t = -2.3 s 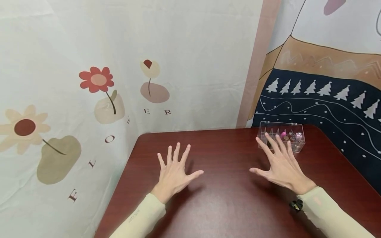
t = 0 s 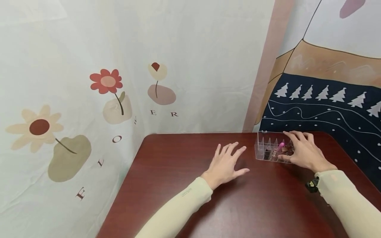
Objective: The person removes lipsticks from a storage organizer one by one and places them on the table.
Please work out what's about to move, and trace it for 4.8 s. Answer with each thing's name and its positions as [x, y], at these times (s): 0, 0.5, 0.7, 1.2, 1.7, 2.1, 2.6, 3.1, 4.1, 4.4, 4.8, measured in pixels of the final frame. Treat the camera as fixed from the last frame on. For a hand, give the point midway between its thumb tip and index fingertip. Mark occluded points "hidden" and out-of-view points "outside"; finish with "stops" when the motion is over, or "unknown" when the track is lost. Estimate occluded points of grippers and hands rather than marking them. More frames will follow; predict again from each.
clear plastic lipstick organizer: [277, 147] [265, 152] [259, 154] [244, 160] [230, 164] [225, 165] stops
black lipstick: [267, 154] [254, 160] [249, 162] [234, 168] [222, 172] [217, 173] [217, 173] [216, 172] [216, 171] [214, 166] [211, 160]
rose-gold lipstick with clear cap: [274, 155] [262, 160] [256, 162] [241, 167] [229, 171] [224, 172] stops
bright pink lipstick: [281, 146] [268, 151] [263, 153] [248, 158] [234, 161] [230, 162] stops
dark red lipstick with gold top: hidden [270, 157] [264, 159] [249, 164] [236, 168] [231, 170] stops
left hand: [242, 158] [242, 155] [236, 156] [220, 162] [207, 167] [202, 168] [210, 167] [212, 168] [210, 165] [209, 162] [203, 155]
right hand: [277, 146] [264, 150] [259, 152] [246, 156] [233, 159] [227, 161] stops

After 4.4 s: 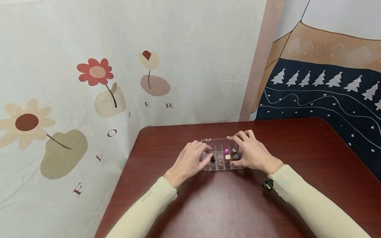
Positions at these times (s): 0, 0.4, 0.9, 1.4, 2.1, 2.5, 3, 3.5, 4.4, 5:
black lipstick: [211, 157] [208, 151] [195, 145] [195, 150] stops
rose-gold lipstick with clear cap: [220, 163] [220, 163] [220, 163] [220, 163] [220, 163] [220, 163] [220, 163] [221, 163] [220, 161] [216, 156]
left hand: [206, 153] [200, 147] [188, 140] [188, 146] [188, 147] [198, 147] [214, 156] [216, 159] [214, 158] [210, 153]

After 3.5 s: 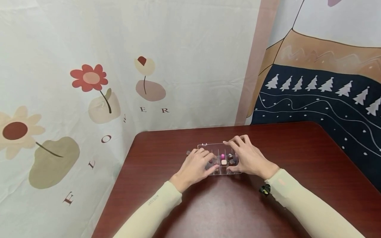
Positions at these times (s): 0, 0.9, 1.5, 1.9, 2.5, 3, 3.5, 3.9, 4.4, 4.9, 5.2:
rose-gold lipstick with clear cap: [217, 167] [216, 166] [212, 161] [205, 159] [193, 157] [189, 157] [184, 158] stops
left hand: [212, 164] [210, 163] [205, 158] [199, 155] [186, 152] [180, 153] [177, 154] [176, 155] [177, 152] [193, 151] [205, 152]
right hand: [221, 156] [221, 157] [221, 157] [220, 156] [220, 156] [220, 156] [221, 157] [221, 157] [220, 157] [225, 155] [229, 155]

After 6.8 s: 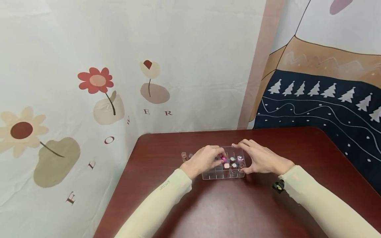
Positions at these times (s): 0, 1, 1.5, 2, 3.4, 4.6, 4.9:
bright pink lipstick: [224, 160] [222, 157] [210, 153] [189, 151] [177, 158] stops
left hand: [220, 160] [216, 156] [204, 150] [182, 147] [171, 155] [171, 156] [172, 153]

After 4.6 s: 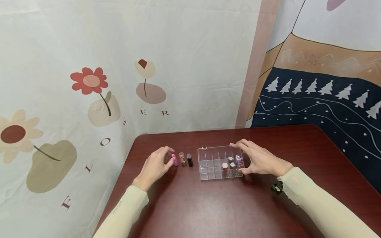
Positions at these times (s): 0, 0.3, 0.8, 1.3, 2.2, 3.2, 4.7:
dark red lipstick with gold top: [225, 168] [225, 168] [225, 168] [225, 168] [225, 168] [225, 167] [219, 162]
left hand: [168, 156] [169, 153] [183, 155] [203, 159] [221, 165] [222, 166] [215, 158]

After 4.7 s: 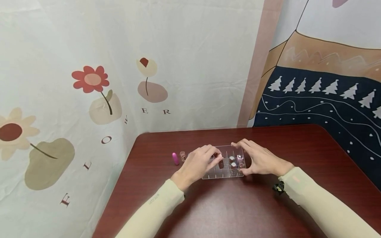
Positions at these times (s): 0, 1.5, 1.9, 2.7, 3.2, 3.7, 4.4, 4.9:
dark red lipstick with gold top: [220, 162] [187, 162] [180, 162] [170, 162] [170, 160] stops
left hand: [216, 158] [180, 157] [174, 158] [164, 158] [163, 156] stops

